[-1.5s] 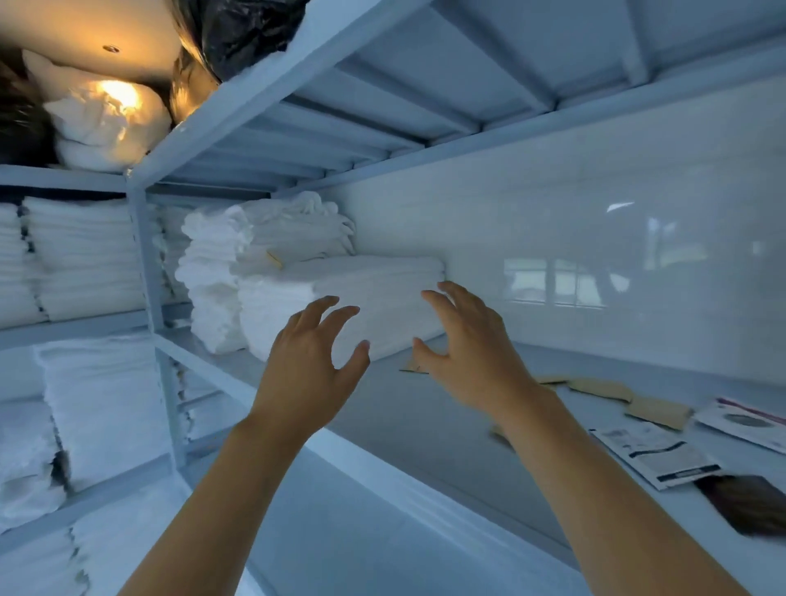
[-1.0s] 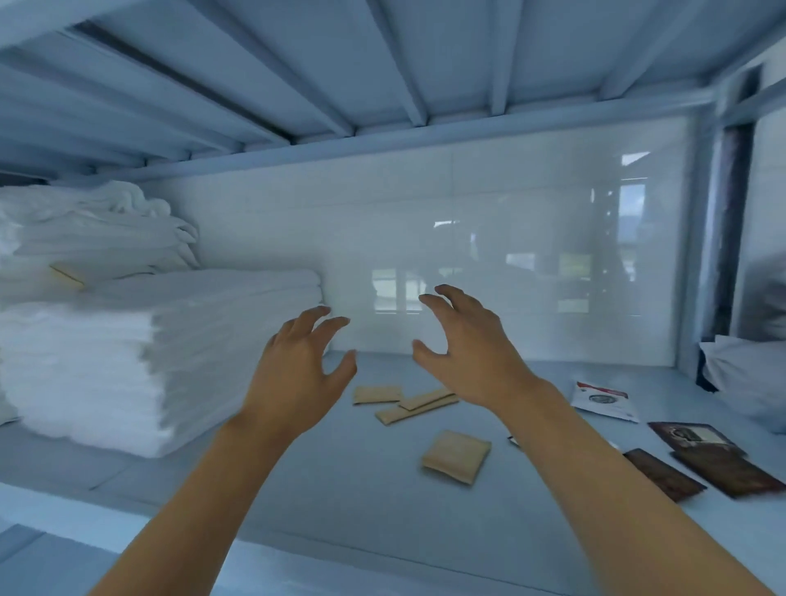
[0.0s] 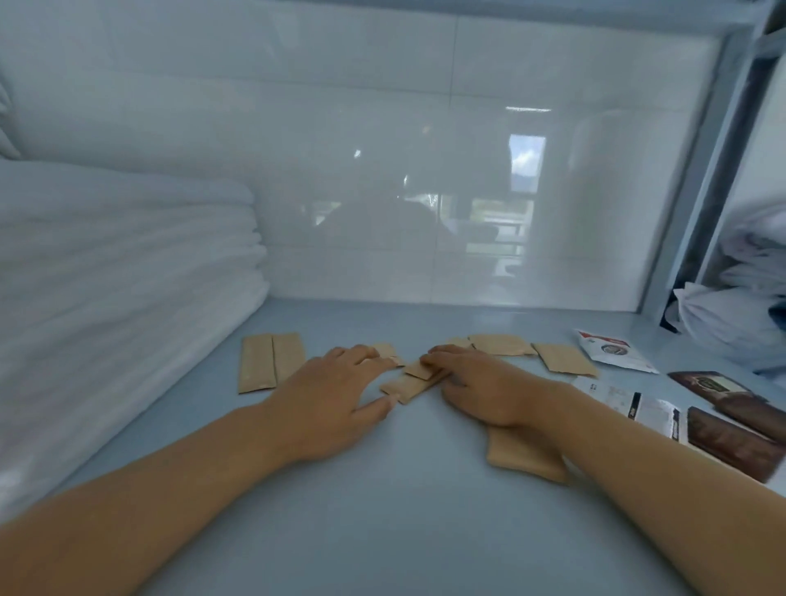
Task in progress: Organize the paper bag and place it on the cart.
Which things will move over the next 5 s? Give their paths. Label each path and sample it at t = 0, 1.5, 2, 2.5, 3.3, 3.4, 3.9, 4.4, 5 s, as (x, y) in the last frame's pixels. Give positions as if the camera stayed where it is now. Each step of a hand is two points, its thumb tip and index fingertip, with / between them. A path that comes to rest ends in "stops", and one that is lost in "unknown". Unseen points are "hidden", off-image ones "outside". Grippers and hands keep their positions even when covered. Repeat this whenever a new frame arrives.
bunch of kraft paper packets: (413, 382) (398, 388) (394, 385) (289, 350) (300, 357) (305, 361) (368, 365) (475, 393) (389, 354)
square kraft paper packet: (526, 452) (526, 452) (526, 452) (526, 452) (526, 452) (526, 452) (526, 452) (526, 452) (497, 424)
left hand: (392, 392)/(401, 355) (392, 407)/(390, 368) (367, 390)/(353, 380) (287, 362)/(263, 345) (269, 374)/(277, 357) (282, 373)/(280, 361) (343, 365)/(341, 361) (448, 390)/(443, 384) (390, 368)/(383, 361)
right hand: (447, 383)/(424, 352) (414, 395)/(404, 380) (410, 394)/(386, 359) (331, 349)/(296, 340) (320, 366)/(293, 344) (320, 367)/(304, 351) (389, 369)/(377, 355) (549, 425)/(520, 378) (488, 447)/(472, 383)

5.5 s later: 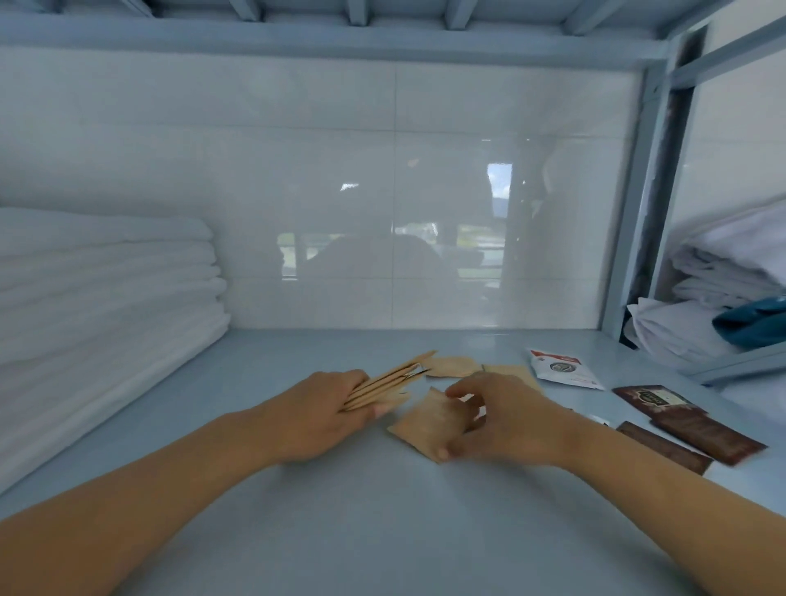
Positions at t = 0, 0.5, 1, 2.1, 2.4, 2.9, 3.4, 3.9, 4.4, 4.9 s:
bunch of kraft paper packets: (378, 386) (419, 418) (422, 404) (413, 397) (411, 393) (411, 378) (432, 404) (447, 410) (465, 416) (569, 433)
square kraft paper packet: (451, 366) (451, 366) (451, 366) (502, 354) (478, 379) (440, 413) hidden hidden hidden hidden
square kraft paper packet: (512, 372) (508, 377) (503, 381) (524, 388) hidden hidden hidden hidden hidden hidden
left hand: (385, 405)/(365, 408) (426, 444)/(416, 394) (415, 437)/(405, 404) (405, 425)/(404, 384) (401, 423)/(401, 386) (401, 412)/(406, 389) (443, 444)/(432, 397) (459, 456)/(457, 397) (447, 454)/(462, 409) (552, 468)/(551, 431)
right hand: (442, 457)/(442, 396) (493, 421)/(471, 401) (511, 392)/(490, 379) (497, 356)/(531, 364) (479, 393)/(481, 366) (477, 441)/(452, 367) (473, 441)/(445, 393) (475, 432)/(444, 372) (592, 418)/(579, 377) (656, 465)/(629, 402)

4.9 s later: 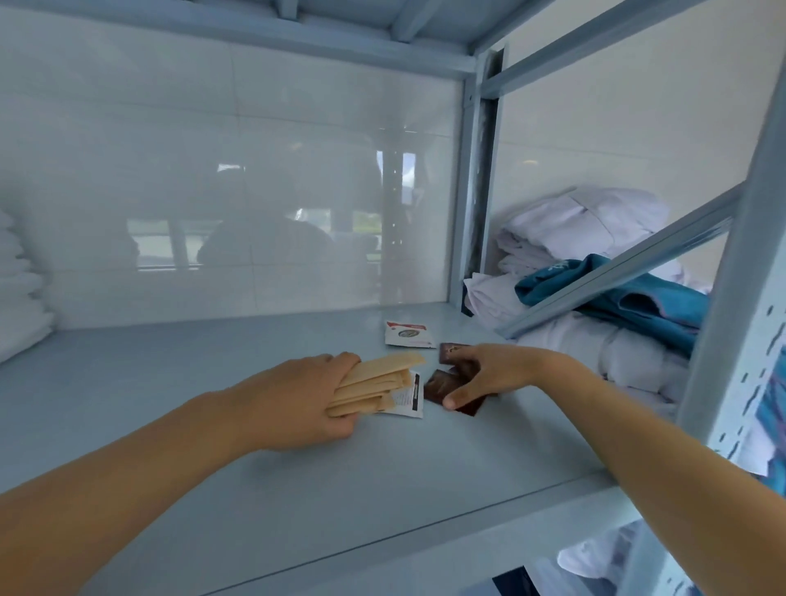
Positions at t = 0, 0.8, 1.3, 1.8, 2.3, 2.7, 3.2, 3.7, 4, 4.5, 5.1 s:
bunch of kraft paper packets: (370, 385) (393, 396) (388, 396) (364, 385) (348, 377) (340, 372) (312, 355) (319, 353) (324, 356) (320, 351) (308, 355)
white sachet with black print: (407, 397) (407, 397) (407, 397) (407, 397) (407, 397) (407, 397) (407, 397) (384, 408) (390, 412) (401, 376) (408, 342)
dark brown sachet with label: (453, 353) (453, 353) (453, 353) (453, 353) (419, 358) (424, 354) hidden hidden hidden hidden hidden
dark brown sachets: (452, 392) (464, 384) (452, 383) (466, 355) (437, 355) (429, 357) (371, 362) (377, 387) (381, 393) (396, 358) (388, 310)
left hand: (353, 415)/(358, 385) (384, 428)/(386, 395) (378, 427)/(378, 397) (357, 414)/(350, 389) (339, 406)/(334, 383) (335, 399)/(327, 378) (305, 385)/(292, 367) (311, 378)/(296, 360) (317, 383)/(302, 366) (316, 378)/(302, 362) (302, 379)/(288, 363)
right hand: (443, 401)/(442, 357) (468, 397)/(459, 363) (450, 403)/(452, 375) (460, 380)/(450, 351) (433, 371)/(428, 352) (439, 371)/(434, 364) (357, 382)/(369, 372) (367, 413)/(376, 391) (399, 429)/(377, 381) (397, 379)/(399, 362) (382, 326)/(404, 312)

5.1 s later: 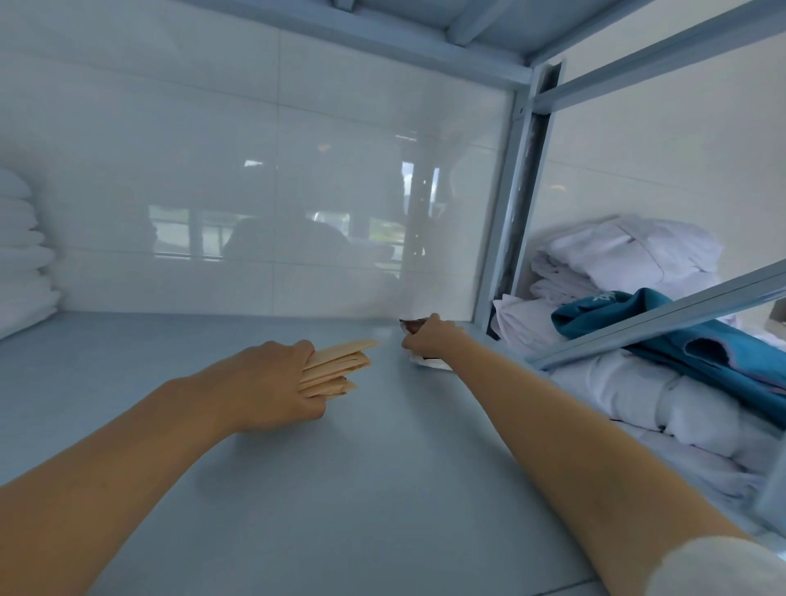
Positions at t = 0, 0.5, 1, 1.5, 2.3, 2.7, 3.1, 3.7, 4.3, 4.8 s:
bunch of kraft paper packets: (332, 370) (339, 374) (344, 379) (515, 441) hidden hidden hidden outside outside outside
white sachet with black print: (431, 361) (448, 366) hidden hidden hidden hidden hidden hidden hidden hidden
dark brown sachets: (414, 326) (415, 342) (424, 362) (666, 528) hidden hidden hidden outside outside outside
left hand: (323, 397)/(308, 376) (330, 404)/(317, 382) (334, 411)/(320, 387) (480, 495)/(489, 434) unknown
right hand: (407, 342)/(431, 329) (436, 367)/(432, 368) (439, 389)/(441, 360) outside/(666, 484) unknown

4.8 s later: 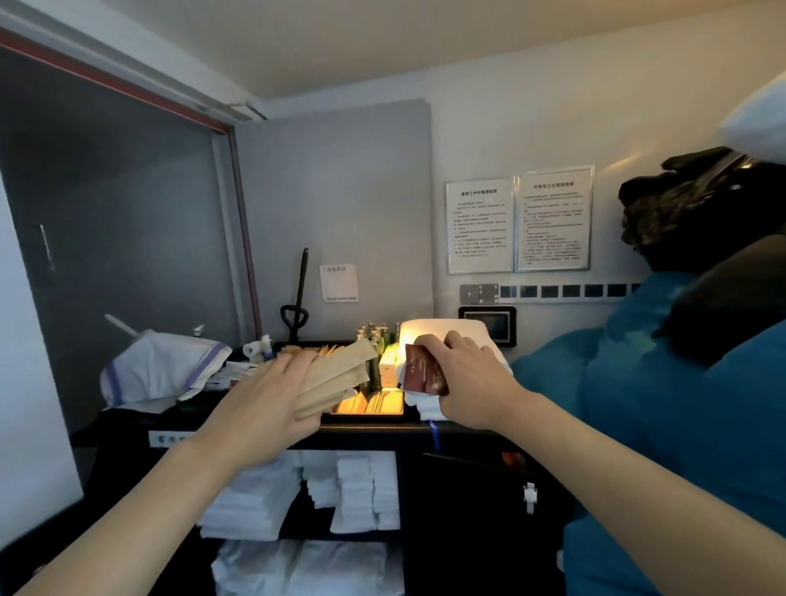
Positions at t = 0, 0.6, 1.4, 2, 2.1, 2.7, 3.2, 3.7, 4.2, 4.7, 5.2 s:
bunch of kraft paper packets: (332, 377) (315, 353) (266, 363) (261, 393) (267, 396) (261, 410) (247, 399) (245, 407) stops
dark brown sachet with label: hidden hidden hidden hidden hidden hidden hidden hidden (253, 399) (235, 375) (218, 379)
dark brown sachets: (424, 370) (385, 343) (318, 342) (292, 356) (288, 357) (268, 385) (260, 389) hidden hidden hidden hidden
left hand: (322, 413)/(324, 359) (314, 375)/(311, 343) (265, 375)/(262, 356) (258, 394)/(256, 392) (263, 396)/(258, 395) (251, 405)/(251, 405) (238, 382)/(242, 382) (241, 386)/(245, 387) (225, 385)/(230, 382) (224, 379)/(228, 372) (213, 380)/(215, 376)
right hand: (432, 392)/(416, 335) (390, 356)/(379, 322) (320, 355)/(310, 329) (297, 365)/(283, 345) (292, 366)/(280, 346) (269, 390)/(268, 387) (253, 391)/(260, 383) (249, 392)/(251, 391) (263, 396)/(259, 397) (243, 369)/(238, 366) (228, 377)/(224, 373)

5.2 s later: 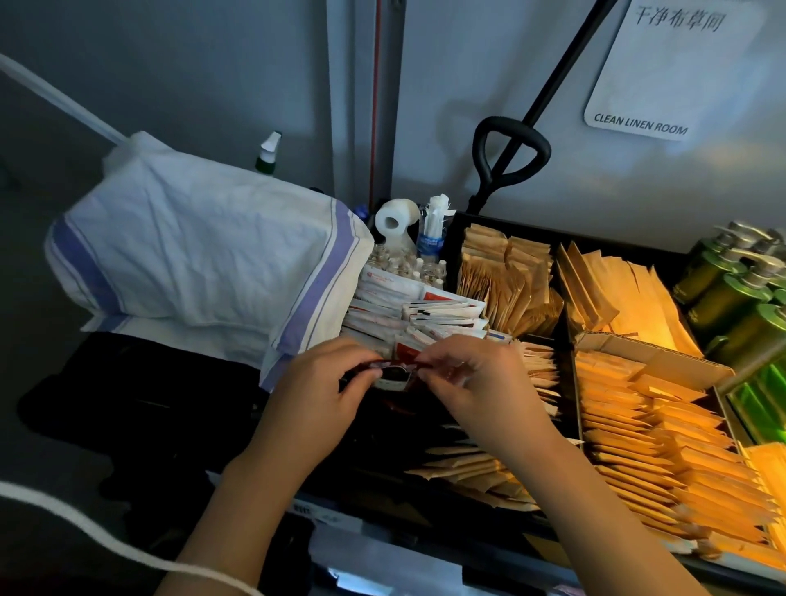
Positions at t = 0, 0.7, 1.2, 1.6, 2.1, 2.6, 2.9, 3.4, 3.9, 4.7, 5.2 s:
dark brown sachet with label: (394, 375) (410, 376) (402, 390) (408, 391) (403, 398) hidden hidden hidden hidden hidden hidden
dark brown sachets: hidden hidden hidden hidden hidden (477, 424) (481, 418) (482, 402) (485, 381) (408, 385) (405, 397)
left hand: (376, 369)/(383, 360) (391, 366)/(404, 355) (386, 378)/(401, 377) (394, 382)/(404, 388) (392, 384)/(390, 415) (424, 394)/(443, 383) (463, 409)/(475, 391) (468, 403)/(471, 373) (474, 385)/(483, 370) (369, 377)/(380, 357) (386, 391)/(397, 385)
right hand: (425, 374)/(417, 365) (432, 384)/(427, 383) (415, 396)/(403, 386) (423, 395)/(408, 394) (423, 408)/(403, 405) (515, 417)/(501, 388) (497, 426)/(490, 413) (509, 389)/(500, 385) (505, 373)/(503, 365) (423, 384)/(410, 381) (420, 404)/(409, 402)

